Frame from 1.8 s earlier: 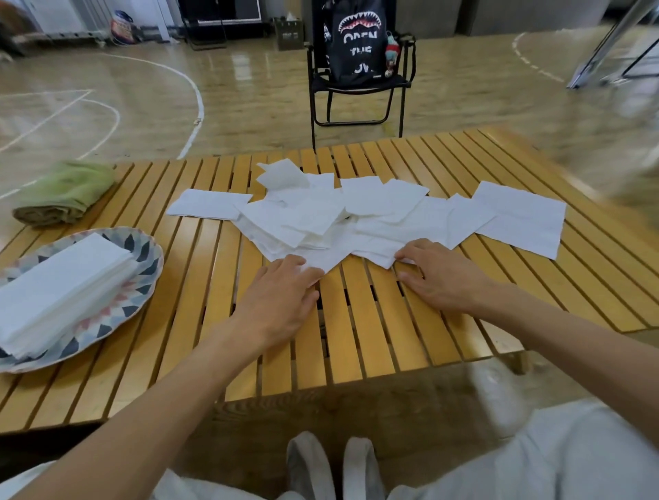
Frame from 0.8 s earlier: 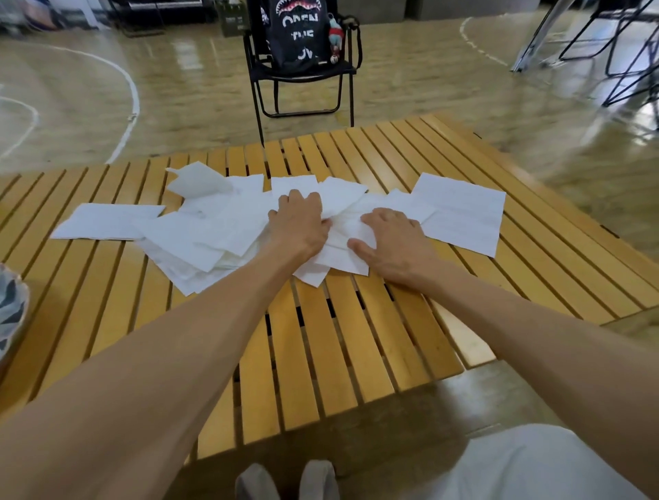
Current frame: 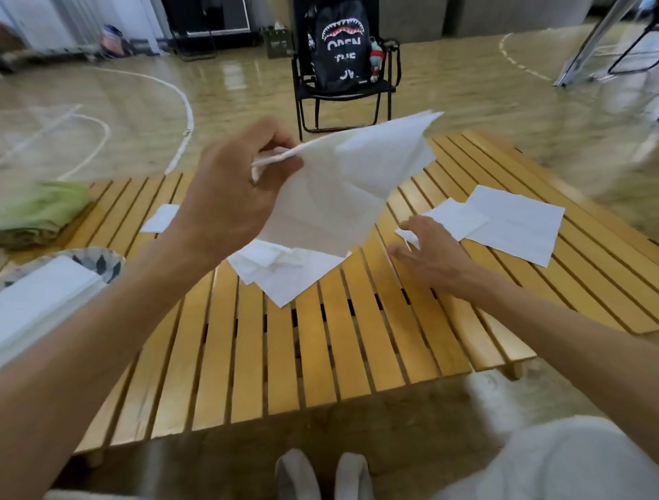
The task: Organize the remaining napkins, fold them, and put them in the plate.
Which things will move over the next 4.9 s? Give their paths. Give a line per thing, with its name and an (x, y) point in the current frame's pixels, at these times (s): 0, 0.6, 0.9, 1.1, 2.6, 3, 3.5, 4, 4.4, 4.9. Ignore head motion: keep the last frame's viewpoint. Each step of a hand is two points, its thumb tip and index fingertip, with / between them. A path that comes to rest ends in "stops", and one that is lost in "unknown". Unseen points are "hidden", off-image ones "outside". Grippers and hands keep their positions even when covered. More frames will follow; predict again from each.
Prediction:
white folded napkin: (335, 175) (217, 258) (183, 244) (263, 319) (292, 384) stops
white folded napkin: (340, 186) (210, 268) (156, 273) (156, 273) (182, 282) (209, 318) (287, 320) (334, 320) (300, 324) (322, 342)
white folded napkin: (340, 186) (230, 266) hidden hidden (193, 284) (177, 291) (147, 303) stops
white paper napkin: (340, 191) (233, 269) hidden hidden (199, 290) (191, 309) (178, 337) stops
white paper napkin: (340, 191) (224, 271) hidden hidden (181, 302) (160, 322) (125, 357) (68, 413) stops
white paper napkin: (340, 191) (233, 269) hidden hidden (195, 296) hidden hidden hidden hidden hidden
left hand: (291, 156)/(293, 152) (197, 256)/(204, 255) (186, 238)/(198, 216) (249, 325)/(277, 295) (168, 306)/(163, 304) (203, 304)/(196, 277) (251, 318)/(255, 305) (221, 343)/(214, 343) (265, 321)/(260, 298) (286, 342)/(273, 313)
right hand: (390, 245)/(402, 224) (319, 281)/(322, 263) (316, 266)/(317, 263) (335, 262)/(323, 279) (378, 313)/(389, 318) (289, 352)/(302, 270) (353, 300)/(344, 298) (379, 309)/(368, 306) (360, 311)/(341, 300) (368, 324)/(365, 320)

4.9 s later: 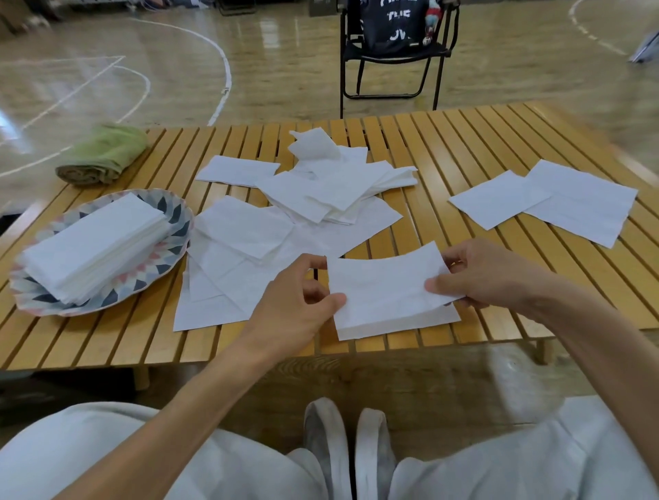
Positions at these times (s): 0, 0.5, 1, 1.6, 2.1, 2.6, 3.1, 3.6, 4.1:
white folded napkin: (389, 288) (391, 302) (392, 302) (382, 303) stops
white folded napkin: (243, 227) (243, 227) (243, 227) (243, 227) (243, 227) (243, 227) (241, 218) (356, 233) (369, 229)
left hand: (346, 289)/(333, 262) (349, 305)/(338, 271) (349, 303)/(339, 264) (322, 276)/(315, 259) (312, 270)/(307, 258) (279, 265)/(274, 249) (271, 255)/(259, 223) (309, 236)/(313, 202) (306, 237)/(319, 223)
right hand: (424, 282)/(420, 279) (426, 298)/(433, 299) (424, 303)/(441, 278) (447, 257)/(443, 255) (436, 258)/(435, 256) (433, 250)/(433, 254) (425, 252)/(423, 257) (396, 235)/(385, 241) (403, 252)/(395, 244)

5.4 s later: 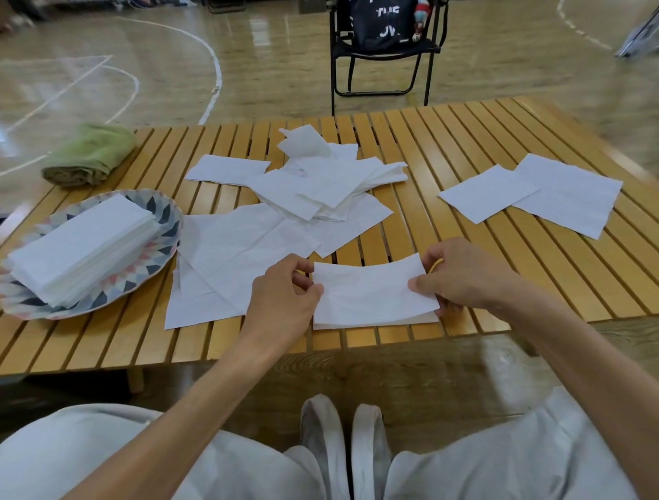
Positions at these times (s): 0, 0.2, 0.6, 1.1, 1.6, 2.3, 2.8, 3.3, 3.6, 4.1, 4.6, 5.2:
white paper napkin: (247, 258) (247, 258) (247, 258) (247, 258) (247, 258) (256, 254) (249, 259) (252, 259) (261, 259) (274, 218) (388, 238) (367, 221)
left hand: (319, 277)/(314, 263) (321, 278)/(314, 262) (341, 290)/(342, 262) (280, 259)/(264, 246) (267, 249)/(268, 252) (219, 256)/(210, 250) (219, 250)/(210, 249) (248, 209)/(235, 206) (257, 212)/(255, 213) (268, 174)/(271, 172) (300, 145)/(299, 148) (299, 220)/(310, 202)
right hand: (409, 281)/(417, 277) (409, 284)/(418, 271) (397, 295)/(400, 252) (393, 278)/(398, 251) (390, 260)/(396, 246) (376, 264)/(375, 252) (375, 265)/(375, 252) (374, 268)/(372, 258) (376, 267)/(374, 256) (371, 258)/(371, 230) (394, 218)/(376, 214) (401, 218)/(383, 217)

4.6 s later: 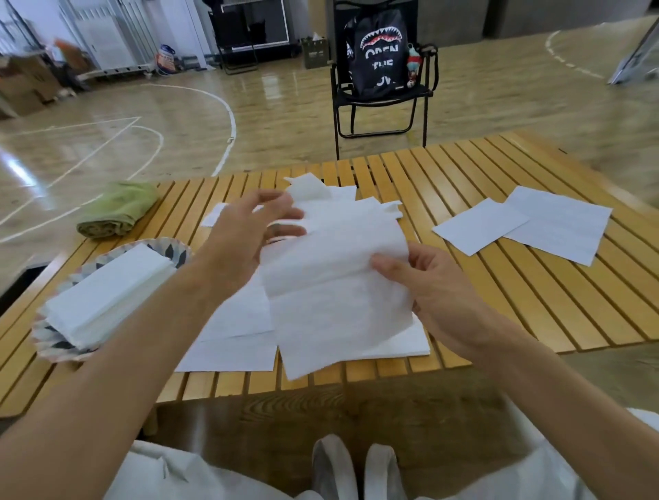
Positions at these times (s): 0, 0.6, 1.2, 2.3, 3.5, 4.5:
white paper napkin: (338, 289) (340, 283) (327, 277) (327, 285) (362, 321) (364, 329)
left hand: (294, 199)/(294, 201) (295, 263)/(305, 247) (312, 282)/(311, 267) (299, 274)/(299, 270) (328, 306)/(307, 270) (320, 309)/(312, 278)
right hand: (377, 259)/(363, 255) (387, 258)/(373, 256) (385, 263)/(398, 218) (389, 262)/(381, 258) (404, 303)/(412, 314) (408, 307)/(425, 302)

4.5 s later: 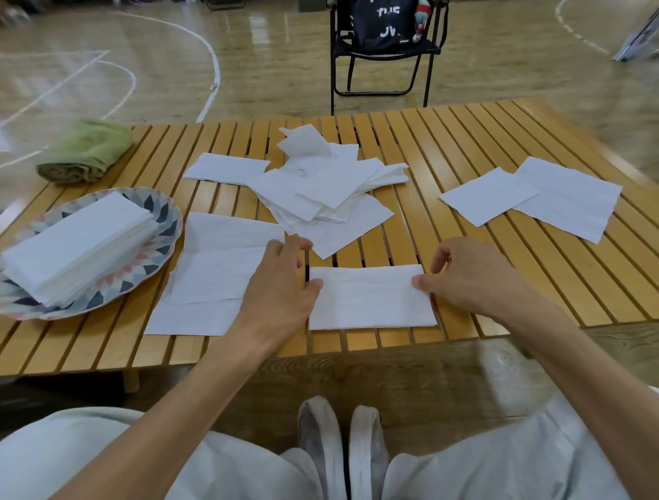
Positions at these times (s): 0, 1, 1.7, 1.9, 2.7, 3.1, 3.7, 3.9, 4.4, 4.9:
white paper napkin: (371, 297) (371, 315) stops
white paper napkin: (214, 273) (214, 273) (220, 265) (274, 196) (362, 273) (360, 279) (352, 263) (350, 234) (358, 262) (364, 265)
left hand: (321, 274)/(314, 241) (276, 269)/(272, 265) (257, 237)/(260, 242) (272, 215)/(274, 214) (265, 228)/(318, 252) (308, 243)/(322, 241) (296, 238)/(307, 220) (284, 229)/(298, 205) (298, 232)/(318, 239) (317, 261)/(318, 227)
right hand: (414, 277)/(433, 272) (384, 284)/(381, 265) (380, 275)/(375, 260) (369, 262)/(366, 228) (382, 227)/(365, 233) (384, 237)/(368, 243) (398, 233)/(382, 226) (413, 221)/(389, 214) (423, 194)/(393, 234) (406, 253)/(402, 217)

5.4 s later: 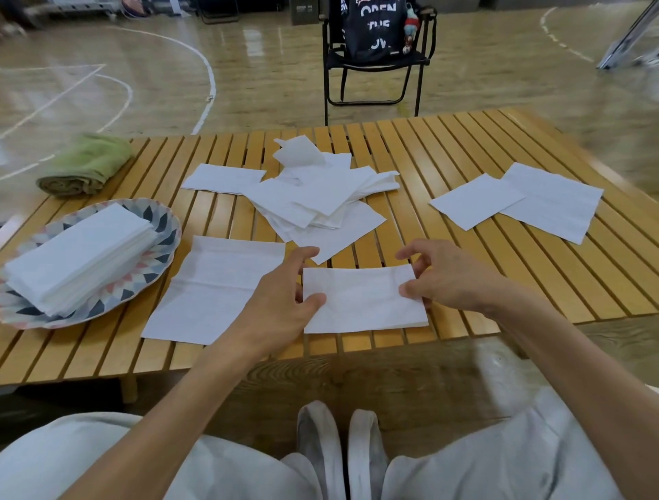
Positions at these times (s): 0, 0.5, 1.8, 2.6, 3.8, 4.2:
white paper napkin: (364, 299) (366, 300) (363, 293) (360, 292) (399, 271) (399, 271)
white paper napkin: (216, 289) (216, 289) (216, 289) (216, 289) (299, 273) (315, 274)
left hand: (326, 290)/(319, 244) (324, 289)/(317, 246) (317, 278)/(322, 257) (338, 299)/(339, 263) (299, 266)/(301, 263) (318, 255)/(317, 246)
right hand: (401, 287)/(395, 256) (410, 292)/(395, 258) (404, 283)/(391, 255) (373, 310)/(366, 263) (330, 252)/(308, 276) (330, 249)/(310, 253)

